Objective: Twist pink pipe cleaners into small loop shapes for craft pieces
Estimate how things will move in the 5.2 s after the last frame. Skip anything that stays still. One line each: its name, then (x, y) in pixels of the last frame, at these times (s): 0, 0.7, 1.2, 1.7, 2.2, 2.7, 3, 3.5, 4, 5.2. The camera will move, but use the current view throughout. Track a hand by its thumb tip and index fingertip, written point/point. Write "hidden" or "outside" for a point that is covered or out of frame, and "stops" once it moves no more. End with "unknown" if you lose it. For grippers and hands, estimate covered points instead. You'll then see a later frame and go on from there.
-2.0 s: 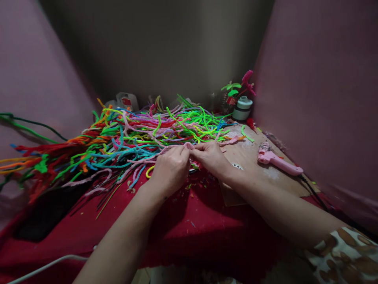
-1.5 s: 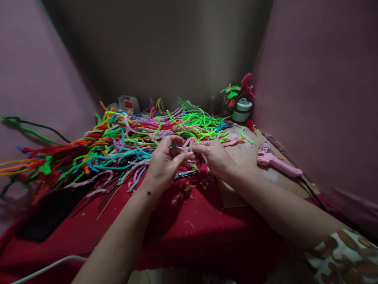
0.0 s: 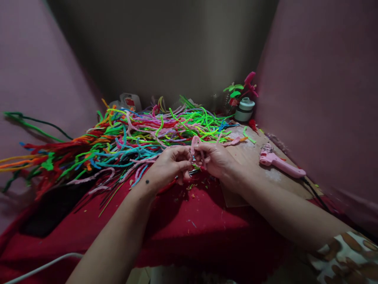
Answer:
small pink pipe cleaner loop: (194, 146) (192, 143) (184, 142) (185, 143) (184, 144) (186, 144) (185, 144) (187, 144) (193, 152) (193, 149)
left hand: (198, 167)/(194, 161) (194, 151)/(191, 154) (184, 149)/(182, 153) (190, 154)/(187, 154) (194, 152)/(188, 154) (193, 153)/(188, 157) (194, 152)/(188, 151) (191, 153)/(195, 150) (191, 162)/(192, 165) (196, 160)/(195, 164)
right hand: (195, 149)/(198, 151) (192, 146)/(195, 153) (189, 148)/(190, 154) (192, 143)/(195, 146) (194, 148)/(195, 153) (192, 145)/(195, 149) (190, 146)/(195, 150) (190, 147)/(194, 151) (193, 145)/(198, 151) (190, 147)/(195, 155)

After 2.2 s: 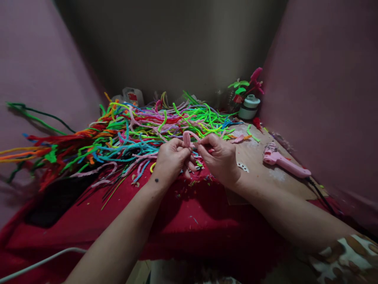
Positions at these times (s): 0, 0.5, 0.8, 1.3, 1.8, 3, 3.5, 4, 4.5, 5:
small pink pipe cleaner loop: (188, 140) (189, 139) (188, 140) (190, 140) (196, 148) (197, 145) (194, 142) (199, 145) (195, 141) (189, 144)
left hand: (197, 149)/(191, 150) (197, 149)/(191, 153) (197, 149)/(191, 147) (195, 149)/(198, 146) (194, 158)/(195, 161) (199, 157)/(198, 161) (195, 150)/(195, 151) (195, 150)/(196, 151) (196, 146)/(193, 146) (192, 144)/(193, 138)
right hand: (198, 144)/(199, 149) (196, 141)/(199, 145) (194, 143)/(198, 146) (193, 143)/(197, 147) (197, 142)/(202, 147) (194, 143)/(199, 151) (193, 148)/(197, 150) (197, 150)/(197, 153) (195, 151)/(194, 152) (189, 151)/(191, 159)

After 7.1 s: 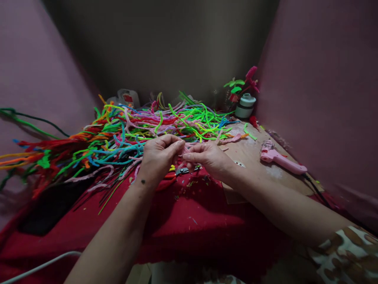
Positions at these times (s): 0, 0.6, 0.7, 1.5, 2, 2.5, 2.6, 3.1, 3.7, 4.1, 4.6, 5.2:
small pink pipe cleaner loop: (185, 148) (189, 141) (189, 140) (188, 144) (191, 143) (193, 140) (190, 141) (187, 146) (186, 147) (184, 151) (185, 150) (189, 149)
left hand: (185, 144)/(184, 148) (193, 151)/(189, 149) (194, 155)/(191, 152) (190, 160)/(197, 147) (190, 156)/(195, 147) (189, 149)/(187, 153) (188, 147)/(187, 147) (191, 146)/(186, 153) (188, 144)/(188, 142) (185, 143)/(183, 149) (187, 146)/(187, 150) (189, 148)/(190, 153)
right hand: (183, 158)/(187, 164) (186, 147)/(190, 157) (187, 145)/(192, 156) (184, 148)/(189, 160) (184, 146)/(190, 157) (188, 144)/(196, 156) (185, 146)/(194, 158) (186, 157)/(191, 159) (184, 155)/(188, 160) (184, 161)/(192, 166) (183, 159)/(190, 166) (187, 159)/(196, 166)

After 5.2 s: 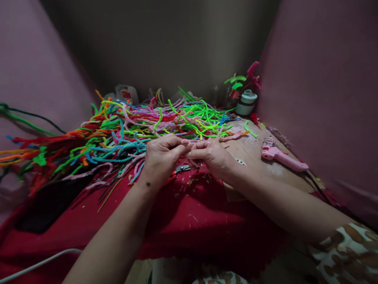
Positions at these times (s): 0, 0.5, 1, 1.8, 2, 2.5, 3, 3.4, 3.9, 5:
small pink pipe cleaner loop: (189, 146) (192, 138) (198, 135) (201, 136) (198, 138) (197, 138) (194, 141) (199, 139) (194, 142) (200, 139)
left hand: (189, 145)/(190, 150) (190, 147)/(189, 150) (190, 142)/(190, 144) (200, 150)/(195, 147) (198, 147)/(194, 143) (197, 148)/(191, 145) (194, 147)/(190, 146) (193, 149)/(197, 152) (194, 149)/(191, 158) (190, 152)/(193, 151)
right hand: (186, 156)/(196, 164) (189, 141)/(197, 151) (195, 136)/(198, 141) (195, 139)/(199, 146) (194, 143)/(198, 148) (192, 143)/(192, 148) (191, 144)/(191, 147) (196, 145)/(199, 149) (195, 146)/(192, 148) (196, 142)/(199, 148)

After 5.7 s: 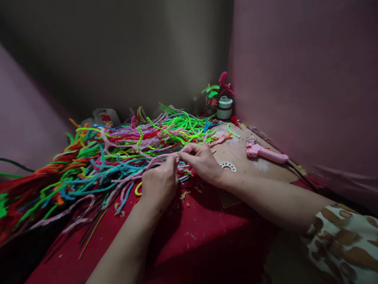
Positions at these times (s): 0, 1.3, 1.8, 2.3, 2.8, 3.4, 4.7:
small pink pipe cleaner loop: (179, 156) (219, 136) stops
long pink pipe cleaner: hidden hidden (168, 159) (168, 159) (168, 159) (165, 159) (155, 159)
left hand: (175, 164)/(175, 162) (212, 136)/(208, 144) (166, 140)/(167, 144) (158, 164)/(162, 161) (155, 170)/(155, 172) (150, 176)/(152, 179) (154, 158)/(155, 158)
right hand: (181, 154)/(185, 160) (191, 238)/(200, 232) (192, 240)/(202, 230) (174, 181)/(184, 187) (171, 216)/(174, 218) (176, 163)/(169, 158) (195, 132)/(195, 136)

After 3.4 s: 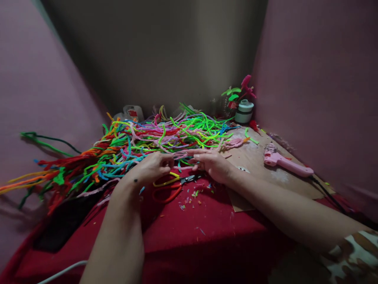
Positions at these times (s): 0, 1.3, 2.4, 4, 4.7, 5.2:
long pink pipe cleaner: (182, 155) (173, 154) (228, 145) (238, 141) (227, 137) (233, 141)
scissors with red and yellow handles: (180, 182) (180, 182) (180, 182) (189, 143) (182, 146) (188, 154)
left hand: (168, 169)/(170, 172) (175, 153)/(175, 154) (166, 160)/(167, 163) (199, 156)/(186, 155) (199, 155)/(186, 154) (183, 168)/(181, 163)
right hand: (193, 160)/(187, 155) (213, 133)/(213, 137) (195, 152)/(198, 154) (197, 153)/(201, 149) (196, 153)/(196, 157) (203, 143)/(201, 146)

